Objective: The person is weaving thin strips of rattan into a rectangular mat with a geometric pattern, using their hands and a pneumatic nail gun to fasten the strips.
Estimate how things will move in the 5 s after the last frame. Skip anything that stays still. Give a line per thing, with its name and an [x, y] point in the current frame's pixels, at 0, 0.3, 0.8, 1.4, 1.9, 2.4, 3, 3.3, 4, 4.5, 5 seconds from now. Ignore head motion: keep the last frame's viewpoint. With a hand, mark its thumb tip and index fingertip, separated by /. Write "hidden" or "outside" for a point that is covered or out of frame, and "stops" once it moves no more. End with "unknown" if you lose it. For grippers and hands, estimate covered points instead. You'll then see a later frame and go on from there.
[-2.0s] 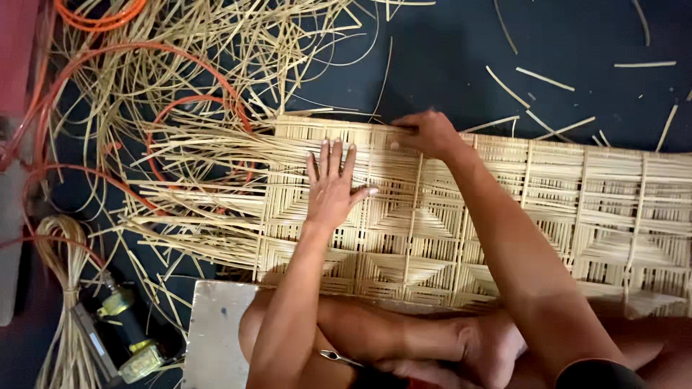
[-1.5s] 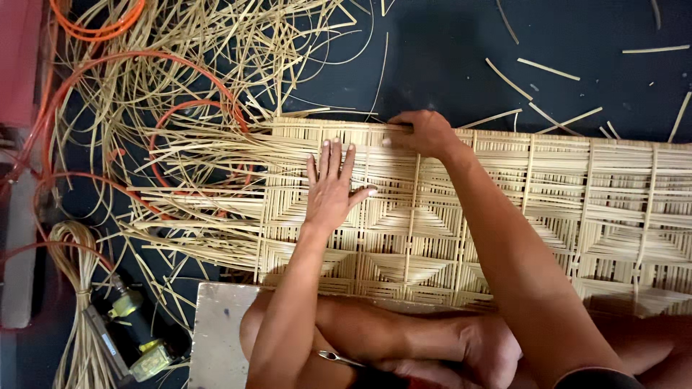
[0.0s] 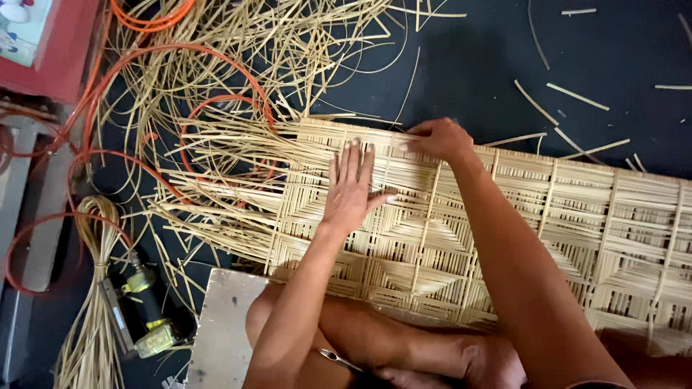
left hand: [397, 195]/[373, 150] [399, 186]/[376, 134] [408, 189]/[382, 136] [407, 190]/[379, 138] [407, 193]/[380, 140] [404, 194]/[378, 139] [399, 194]/[377, 137] [396, 193]/[379, 135] [394, 188]/[372, 132] [416, 186]/[420, 135] [632, 255]/[610, 200]
right hand: [404, 145]/[410, 132] [402, 147]/[408, 131] [426, 190]/[469, 156] [426, 191]/[467, 151] [469, 200]/[522, 163] [515, 201]/[571, 172] [575, 220]/[632, 181] [585, 212]/[645, 180] [672, 213]/outside outside [668, 234]/outside

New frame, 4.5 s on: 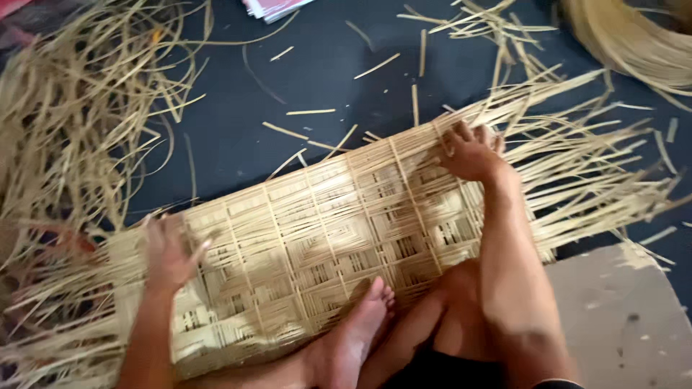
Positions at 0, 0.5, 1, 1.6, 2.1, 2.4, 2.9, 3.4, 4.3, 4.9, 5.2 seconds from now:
thin rattan strip with a curled end: [496, 81] [496, 81] [496, 81] [496, 81] [504, 86] [484, 89] stops
left hand: [209, 245]/[170, 212] [374, 210]/[343, 178] [376, 206]/[342, 178] [384, 217]/[344, 182] [386, 219]/[344, 184] [387, 211]/[343, 179] [384, 207]/[341, 179] [379, 205]/[339, 173] [379, 204]/[347, 178] [379, 204]/[340, 175] [379, 205]/[341, 177]
right hand: [435, 160]/[443, 132] [404, 176]/[421, 147] [405, 179]/[423, 152] [443, 140]/[442, 118] [489, 136]/[491, 121] [421, 165]/[424, 137] [414, 182]/[423, 141] [416, 178]/[424, 136] [416, 177]/[423, 148] [414, 180]/[424, 139] [415, 178]/[423, 145]

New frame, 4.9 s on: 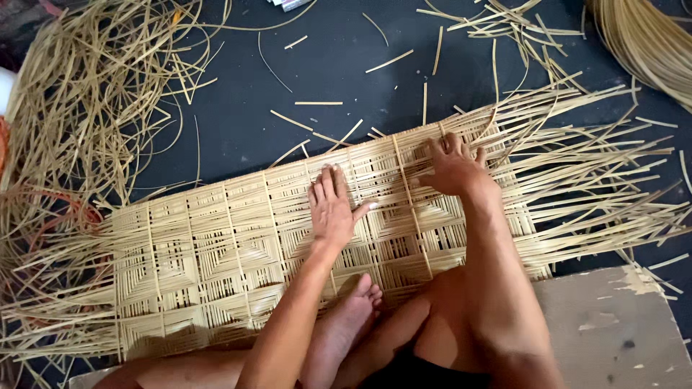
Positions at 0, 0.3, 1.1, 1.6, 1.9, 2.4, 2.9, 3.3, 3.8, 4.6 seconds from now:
left hand: [376, 203]/[340, 171] [375, 205]/[341, 173] [374, 201]/[348, 170] [372, 200]/[343, 168] [372, 198]/[344, 165] [375, 203]/[343, 169] [373, 206]/[343, 168] [345, 212]/[300, 183] [337, 213]/[305, 186] [307, 225]/[268, 200]
right hand: [414, 183]/[428, 142] [414, 180]/[426, 147] [408, 177]/[421, 144] [409, 183]/[415, 150] [407, 187]/[417, 154] [414, 184]/[423, 153] [412, 181]/[423, 139] [392, 188]/[396, 146] [370, 210]/[370, 174] [374, 194]/[371, 172]

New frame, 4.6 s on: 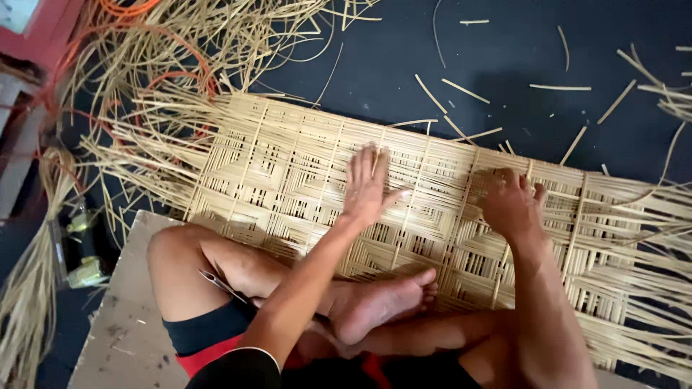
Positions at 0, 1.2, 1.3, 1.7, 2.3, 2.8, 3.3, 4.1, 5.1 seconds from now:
thin rattan strip with a curled end: [662, 175] [662, 175] [662, 175] [662, 175] [662, 175] [662, 175] [662, 175] [662, 175] [691, 178]
left hand: [407, 193]/[385, 152] [390, 188]/[367, 150] [391, 186]/[367, 150] [390, 187]/[368, 149] [375, 171]/[370, 154] [368, 157]/[374, 158] [397, 180]/[387, 149] [413, 208]/[397, 157] [412, 210]/[396, 158]
right hand: [482, 200]/[488, 178] [454, 170]/[457, 171] [452, 170]/[456, 175] [455, 176]/[453, 169] [455, 178]/[457, 169] [455, 173]/[455, 167] [459, 171]/[451, 162] [579, 199]/[570, 185] [604, 203]/[600, 192]

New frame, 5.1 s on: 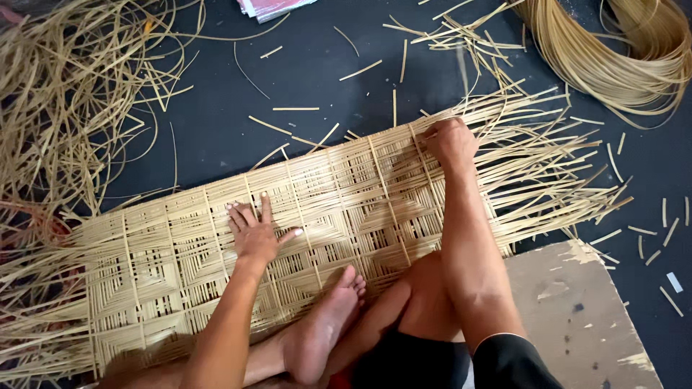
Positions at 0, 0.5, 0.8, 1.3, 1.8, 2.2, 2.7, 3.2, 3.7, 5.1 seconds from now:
thin rattan strip with a curled end: [466, 93] [469, 97] [467, 95] [467, 99] [446, 103] [465, 90] hidden hidden hidden hidden
left hand: [301, 231]/[264, 196] [302, 233]/[262, 197] [302, 229]/[262, 196] [302, 231]/[263, 196] [302, 229]/[264, 196] [303, 232]/[263, 198] [302, 227]/[263, 200] [342, 206]/[316, 165] [342, 206]/[316, 169] [352, 215]/[317, 180]
right hand: [430, 140]/[424, 134] [428, 141]/[431, 139] [413, 147]/[410, 143] [453, 129]/[457, 127] [453, 134]/[455, 129] [444, 133]/[438, 130] [452, 136]/[449, 132] [446, 130]/[447, 132] [492, 119]/[489, 118] [391, 150]/[387, 146]

